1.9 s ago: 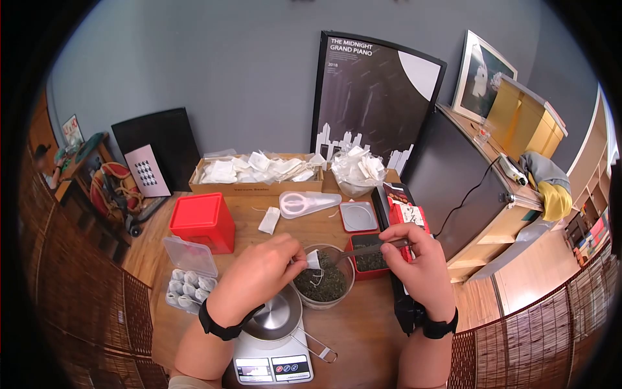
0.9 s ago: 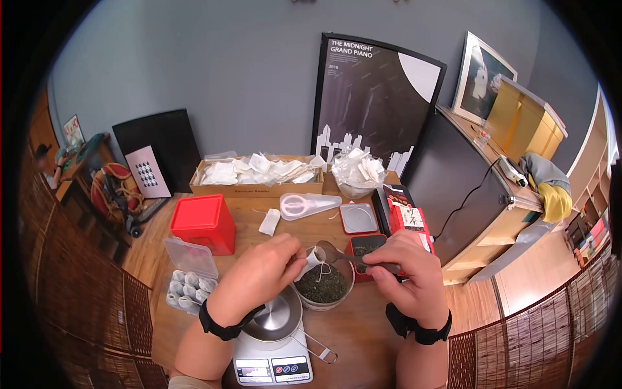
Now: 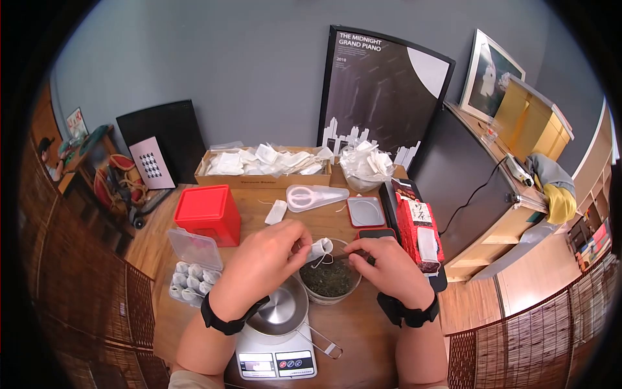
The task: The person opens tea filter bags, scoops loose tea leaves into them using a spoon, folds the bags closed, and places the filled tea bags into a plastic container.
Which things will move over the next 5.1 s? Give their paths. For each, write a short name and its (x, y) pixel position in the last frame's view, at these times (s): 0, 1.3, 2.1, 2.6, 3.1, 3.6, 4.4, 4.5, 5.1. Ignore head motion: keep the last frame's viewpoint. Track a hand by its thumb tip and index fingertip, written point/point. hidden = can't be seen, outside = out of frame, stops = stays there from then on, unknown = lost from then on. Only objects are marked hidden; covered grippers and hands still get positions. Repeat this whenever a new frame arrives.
metal spoon: (342, 257) (344, 261) (365, 252) (377, 235) (368, 236) (368, 241) (369, 246) stops
right hand: (353, 257)/(351, 251) (354, 258)/(345, 259) (386, 235)/(379, 240) (415, 219)/(407, 221) (400, 224)/(393, 223) (395, 235)/(391, 232) (392, 250)/(392, 243) stops

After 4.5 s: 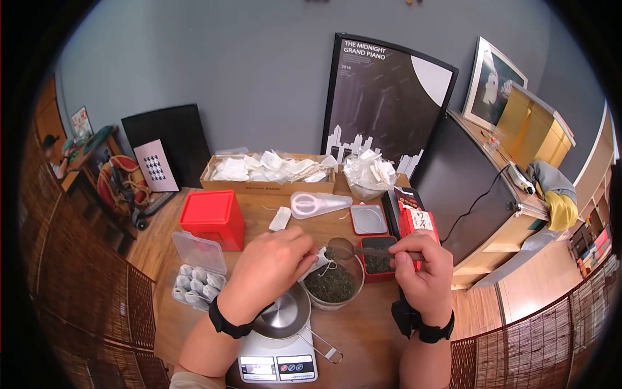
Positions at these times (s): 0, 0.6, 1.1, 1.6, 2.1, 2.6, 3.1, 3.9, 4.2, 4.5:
white tea filter bag: (318, 261) (319, 261) (320, 260) (319, 262) (321, 256) (321, 256) (321, 256) (326, 263) (331, 266) (335, 265)
metal spoon: (371, 252) (371, 255) (381, 250) (375, 252) (388, 247) (375, 251) (381, 254) (367, 233) (370, 231) (372, 229)
right hand: (394, 257)/(394, 251) (396, 258)/(394, 252) (402, 254)/(401, 247) (398, 254)/(398, 246) (415, 242)/(418, 239) (386, 246)/(386, 248) (387, 252)/(382, 250) (347, 263)/(346, 256) stops

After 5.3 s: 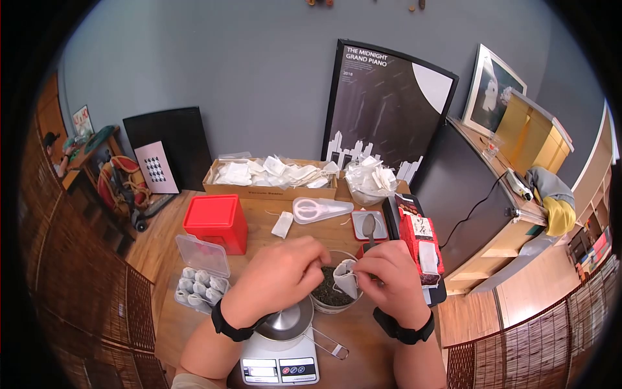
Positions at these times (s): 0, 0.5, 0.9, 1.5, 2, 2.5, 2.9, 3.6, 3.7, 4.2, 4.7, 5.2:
white tea filter bag: (345, 277) (329, 282) (331, 274) (332, 281) (334, 278) (320, 260) (320, 259) (321, 264) (320, 265) (317, 259) stops
metal spoon: (371, 238) (360, 242) (363, 243) (366, 244) (368, 243) (370, 259) (336, 269) (340, 276) (340, 275) (346, 274) (366, 268) (379, 259)
left hand: (322, 269)/(322, 261) (338, 302)/(332, 269) (328, 287)/(328, 264) (322, 292)/(330, 268) (324, 291)/(332, 267) (312, 273)/(315, 250) (314, 272)/(315, 251) (313, 274)/(316, 253) (313, 276)/(316, 255) (311, 271)/(312, 249) (310, 269)/(307, 248) (309, 270)/(305, 250)
right hand: (355, 274)/(354, 267) (345, 284)/(343, 277) (354, 281)/(353, 273) (349, 282)/(353, 273) (355, 271)/(359, 267) (376, 257)/(365, 257) (338, 270)/(337, 264) (348, 281)/(347, 277) (349, 280)/(348, 276) (355, 271)/(351, 273) (384, 258)/(379, 262) (409, 249)/(402, 252)

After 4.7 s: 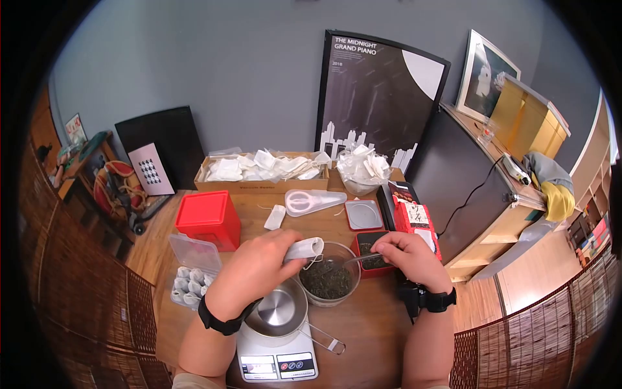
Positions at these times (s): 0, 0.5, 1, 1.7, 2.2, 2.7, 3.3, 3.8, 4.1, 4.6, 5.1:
metal spoon: (360, 259) (373, 249) (366, 247) (366, 247) (363, 249) (368, 253) (352, 254) (333, 268) (341, 265) (350, 262) (350, 263)
left hand: (301, 262)/(298, 240) (300, 263)/(296, 243) (299, 264)/(296, 244) (308, 269)/(301, 247) (311, 268)/(301, 246) (314, 266)/(305, 244) (311, 260)/(299, 239) stops
right hand: (378, 247)/(373, 252) (403, 238)/(396, 241) (398, 236)/(390, 239) (385, 245)/(383, 240) (387, 256)/(383, 246) (394, 263)/(393, 255) (364, 250)/(362, 246) (343, 274)/(339, 270) (349, 263)/(348, 261) (352, 257)/(348, 263) (355, 249)/(350, 259)

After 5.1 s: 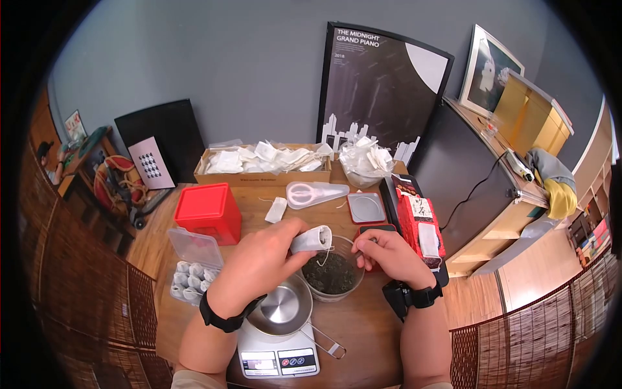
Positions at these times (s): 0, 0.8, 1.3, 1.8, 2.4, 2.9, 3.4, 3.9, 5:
metal spoon: (353, 257) (364, 241) (385, 229) (374, 230) (366, 246) (384, 236) (340, 261) (344, 262) (354, 257)
right hand: (358, 243)/(353, 253) (390, 213)/(380, 225) (430, 202)/(417, 213) (419, 206)/(405, 216) (393, 253)/(389, 250) (405, 234)/(400, 233) (348, 260)/(342, 257) (351, 255)/(345, 260) (366, 235)/(360, 246)

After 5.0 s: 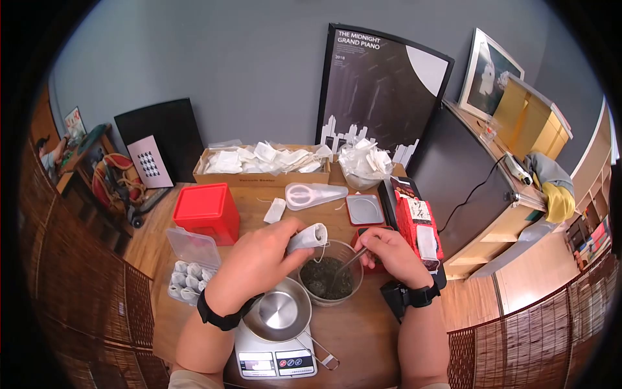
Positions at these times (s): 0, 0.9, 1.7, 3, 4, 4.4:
white tea filter bag: (308, 237) (309, 240) (311, 237) (311, 238) (319, 249) (327, 251)
metal spoon: (353, 259) (368, 229) (369, 240) (381, 233) hidden hidden
left hand: (308, 253)/(299, 233) (309, 255)/(300, 235) (312, 253)/(309, 227) (312, 264)/(308, 228) (314, 270)/(320, 235) (317, 273)/(323, 230)
right hand: (365, 236)/(359, 248) (411, 211)/(399, 218) (396, 244)/(392, 240) (411, 242)/(405, 238) (341, 260)/(341, 251) (350, 258)/(348, 251)

